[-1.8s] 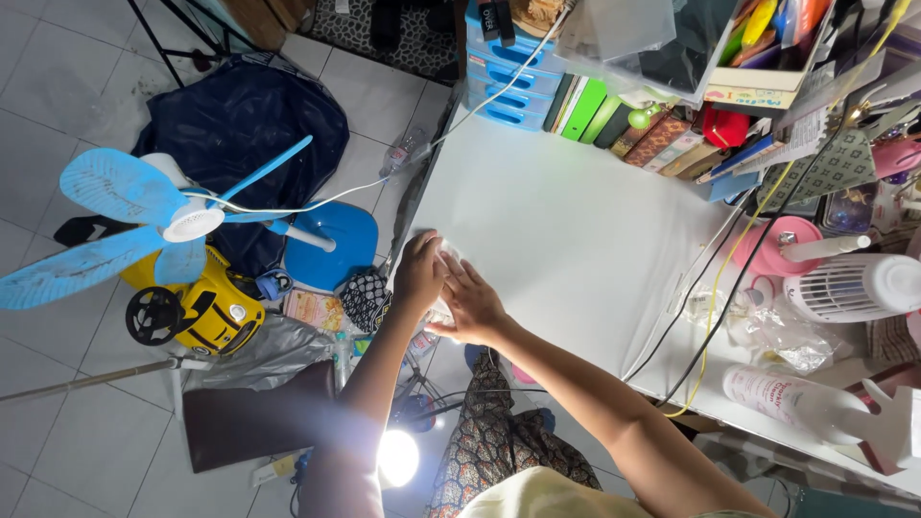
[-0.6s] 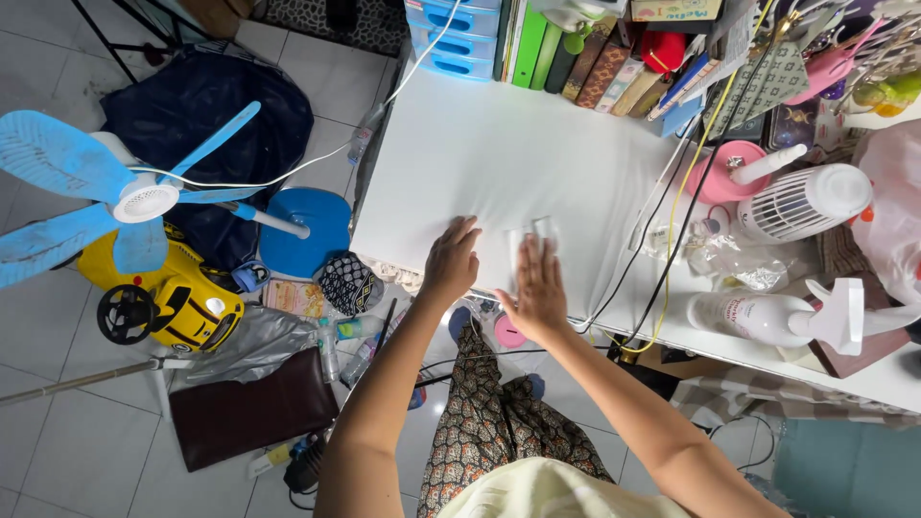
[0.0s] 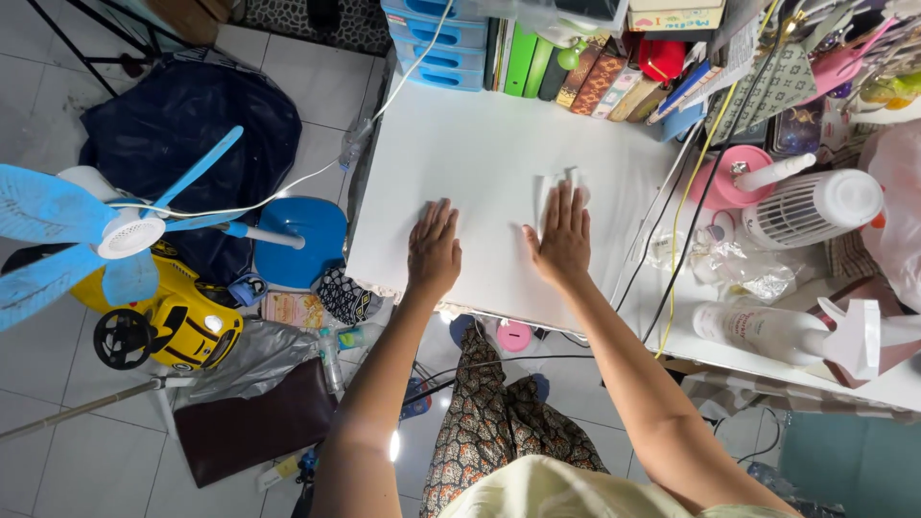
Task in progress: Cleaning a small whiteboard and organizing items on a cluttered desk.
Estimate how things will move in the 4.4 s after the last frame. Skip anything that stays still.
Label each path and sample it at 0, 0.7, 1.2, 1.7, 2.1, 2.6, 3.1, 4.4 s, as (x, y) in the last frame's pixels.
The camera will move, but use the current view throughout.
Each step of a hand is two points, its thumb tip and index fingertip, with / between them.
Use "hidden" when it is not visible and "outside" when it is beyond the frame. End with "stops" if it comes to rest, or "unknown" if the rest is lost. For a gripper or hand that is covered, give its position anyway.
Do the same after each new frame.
white tissue: (561, 197) (542, 117) (562, 110) (592, 115) (516, 160) (493, 229) (501, 252) (635, 184)
left hand: (456, 242)/(454, 209) (444, 170)/(435, 132) (454, 170)/(447, 135) (492, 169)/(487, 134) (490, 168)/(489, 134) (489, 172)/(489, 138) (491, 172)/(493, 144) (548, 189)/(545, 155)
right hand: (524, 224)/(557, 187) (501, 142)/(534, 107) (527, 140)/(551, 98) (543, 137)/(584, 101) (490, 203)/(509, 158) (467, 284)/(491, 224) (482, 318)/(506, 260) (576, 211)/(617, 178)

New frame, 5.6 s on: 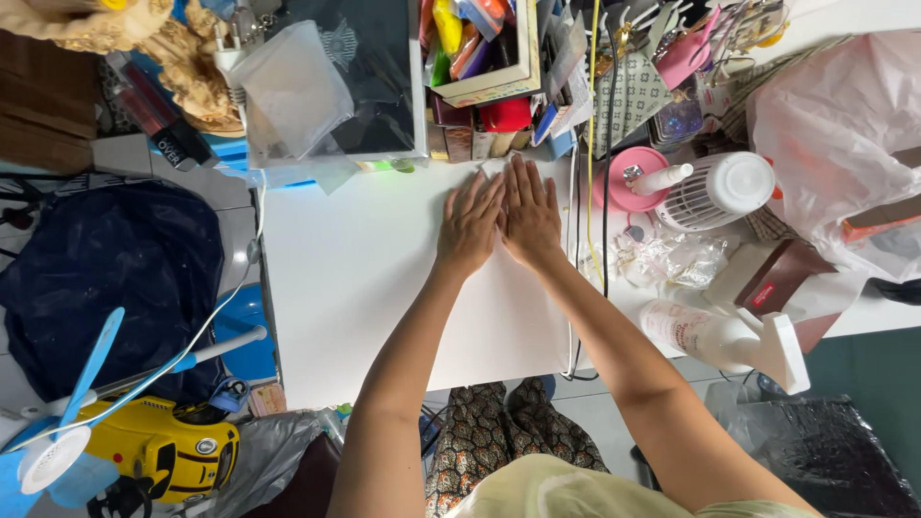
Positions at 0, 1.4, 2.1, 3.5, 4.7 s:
white tissue: (504, 176) (515, 245) (532, 360) (534, 383) (528, 265)
left hand: (494, 219)/(501, 184) (508, 293)/(512, 260) (526, 395)/(532, 376) (528, 399)/(529, 394) (521, 276)/(525, 264)
right hand: (496, 207)/(508, 164) (511, 297)/(525, 252) (553, 397)/(541, 370) (548, 392)/(533, 381) (538, 284)/(528, 267)

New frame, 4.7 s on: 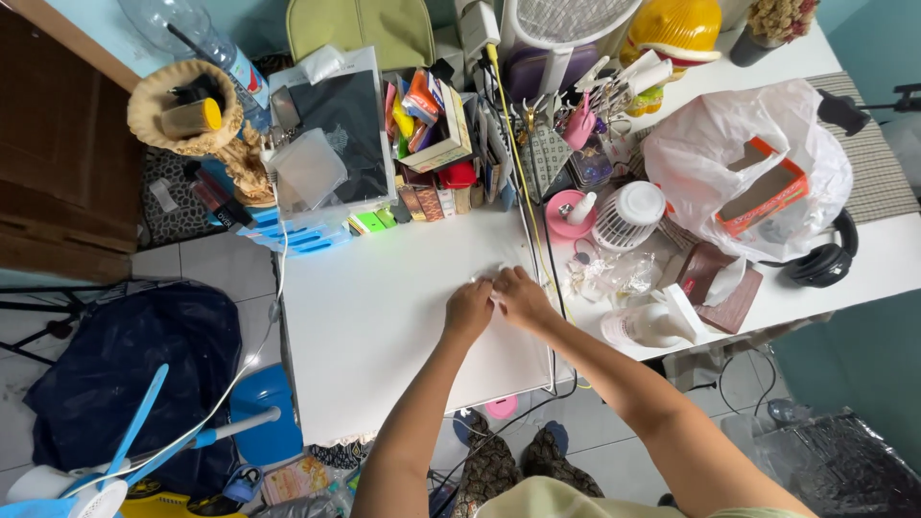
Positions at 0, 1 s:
white tissue: (492, 288) (523, 348)
left hand: (488, 298)/(489, 288) (496, 342)/(494, 326)
right hand: (502, 303)/(491, 289) (532, 343)/(529, 337)

